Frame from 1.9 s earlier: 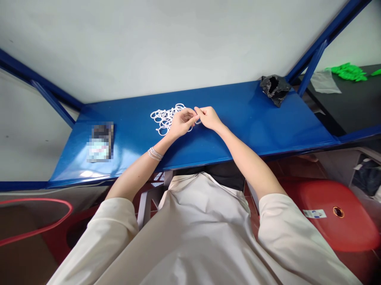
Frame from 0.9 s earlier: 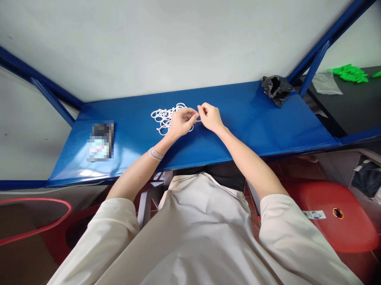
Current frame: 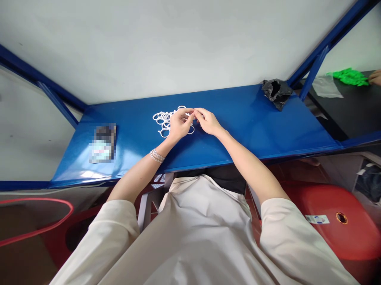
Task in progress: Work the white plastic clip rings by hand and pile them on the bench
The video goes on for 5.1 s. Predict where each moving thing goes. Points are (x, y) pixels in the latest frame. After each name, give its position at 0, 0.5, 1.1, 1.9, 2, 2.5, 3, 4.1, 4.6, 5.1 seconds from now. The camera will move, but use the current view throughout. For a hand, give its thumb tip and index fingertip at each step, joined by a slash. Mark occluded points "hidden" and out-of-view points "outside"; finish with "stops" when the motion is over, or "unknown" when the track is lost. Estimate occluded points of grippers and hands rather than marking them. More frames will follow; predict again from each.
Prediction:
pile of white plastic rings: (168, 120) (168, 120) (168, 120) (179, 120) (179, 120) (186, 120) (187, 120) (220, 117) (235, 115) (235, 115)
left hand: (195, 112)/(195, 112) (196, 111)/(195, 112) (197, 116)/(197, 116) (181, 134)/(177, 107) (181, 134)/(179, 107) (193, 131)/(190, 108) (190, 137)/(188, 108) (221, 134)/(221, 108) (235, 101)/(229, 96) (216, 133)/(210, 124)
right hand: (190, 108)/(190, 116) (195, 103)/(201, 119) (204, 93)/(208, 112) (194, 108)/(199, 115) (194, 108)/(198, 115) (191, 110)/(191, 111) (182, 126)/(184, 106) (212, 123)/(216, 105) (236, 113)/(238, 103) (213, 93)/(214, 96)

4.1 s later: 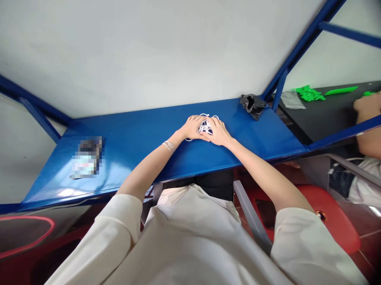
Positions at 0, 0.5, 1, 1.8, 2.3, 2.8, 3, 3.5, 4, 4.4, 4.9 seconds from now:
pile of white plastic rings: (205, 127) (218, 125) stops
white plastic clip ring: hidden (204, 136) (199, 137) (173, 131) (172, 131) (174, 133) (173, 134) (170, 133) (172, 132) (174, 130) (173, 126)
left hand: (208, 142)/(208, 118) (218, 113)/(213, 108) (204, 142)/(198, 134) (176, 131)/(168, 132) (173, 125)/(169, 134) (176, 129)/(169, 134) (175, 131)/(166, 136) (174, 130)/(163, 137) (172, 129)/(168, 136) (174, 132)/(172, 134) (176, 129)/(171, 131)
right hand: (199, 133)/(202, 116) (220, 123)/(222, 114) (198, 106)/(200, 108) (168, 135)/(172, 131) (169, 128)/(173, 127) (164, 131)/(174, 132) (162, 134)/(176, 135) (160, 133)/(173, 137) (163, 130)/(172, 134) (171, 127)/(175, 128) (172, 124)/(176, 129)

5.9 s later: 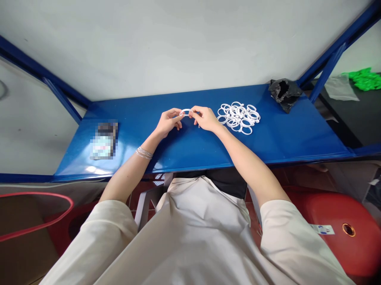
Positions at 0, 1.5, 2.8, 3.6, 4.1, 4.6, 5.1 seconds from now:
white plastic clip ring: (186, 113) (186, 115) (186, 116) (189, 115) (190, 111) (191, 114) (198, 109)
left hand: (188, 115)/(183, 115) (188, 123)/(183, 121) (187, 123)/(182, 121) (188, 124)/(185, 120) (190, 117)/(182, 115) stops
right hand: (186, 111)/(190, 118) (189, 114)/(187, 120) (189, 115)/(188, 121) (190, 112)/(191, 120) (186, 110)/(189, 115) (182, 113)/(185, 115) (192, 98)/(201, 111)

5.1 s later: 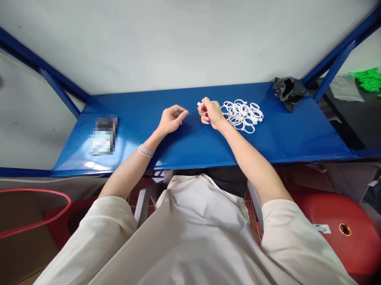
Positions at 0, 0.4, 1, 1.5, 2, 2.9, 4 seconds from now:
white plastic clip ring: (201, 105) (201, 106) (190, 113) (174, 111) stops
white plastic clip ring: hidden hidden hidden hidden (221, 110) (196, 119) (191, 120)
left hand: (190, 111)/(186, 115) (191, 112)/(186, 115) (188, 112)/(182, 114) (172, 109)/(169, 109) (182, 113)/(180, 111) (198, 126)/(195, 122) (192, 116)/(184, 125)
right hand: (194, 94)/(204, 108) (197, 100)/(204, 109) (194, 109)/(198, 109) (222, 115)/(222, 114) (219, 107)/(219, 107) (193, 117)/(193, 112) (180, 129)/(198, 123)

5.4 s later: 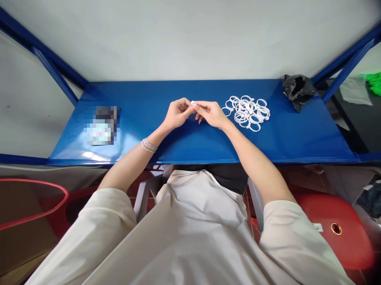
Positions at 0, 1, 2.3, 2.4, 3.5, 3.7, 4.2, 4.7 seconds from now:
white plastic clip ring: (194, 105) (209, 106) hidden hidden (173, 105) (173, 105) (173, 105) hidden
white plastic clip ring: hidden hidden (201, 105) (198, 106) (197, 110) (198, 109) (198, 108) (191, 103)
left hand: (198, 106)/(190, 110) (202, 113)/(193, 112) (196, 112)/(190, 105) (199, 113)/(194, 108) (200, 106)/(194, 114) (200, 104)/(194, 114) (200, 104)/(195, 113) (194, 99)/(186, 110)
right hand: (191, 105)/(189, 109) (194, 99)/(207, 111) (198, 100)/(204, 107) (197, 100)/(201, 107) (190, 103)/(201, 112) (191, 91)/(203, 107) (199, 84)/(208, 104) (200, 104)/(199, 105)

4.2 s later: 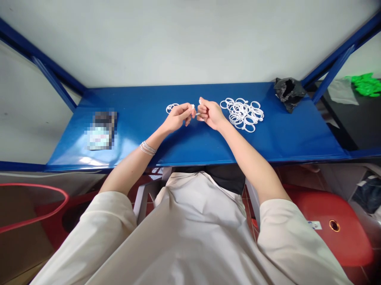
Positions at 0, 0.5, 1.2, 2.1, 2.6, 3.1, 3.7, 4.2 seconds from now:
white plastic clip ring: (195, 111) (187, 106) (177, 106) stops
white plastic clip ring: hidden hidden hidden hidden (219, 106) (211, 106) (198, 106) (195, 111)
left hand: (196, 107)/(192, 115) (190, 103)/(183, 113) (178, 95)/(175, 106) (184, 103)/(181, 110) (179, 103)/(176, 103) (184, 106)/(179, 99) (193, 110)/(190, 108) (194, 112)/(190, 109)
right hand: (194, 88)/(204, 107) (196, 107)/(196, 108) (196, 111)/(195, 112) (200, 109)/(201, 107) (214, 105)/(217, 98) unknown

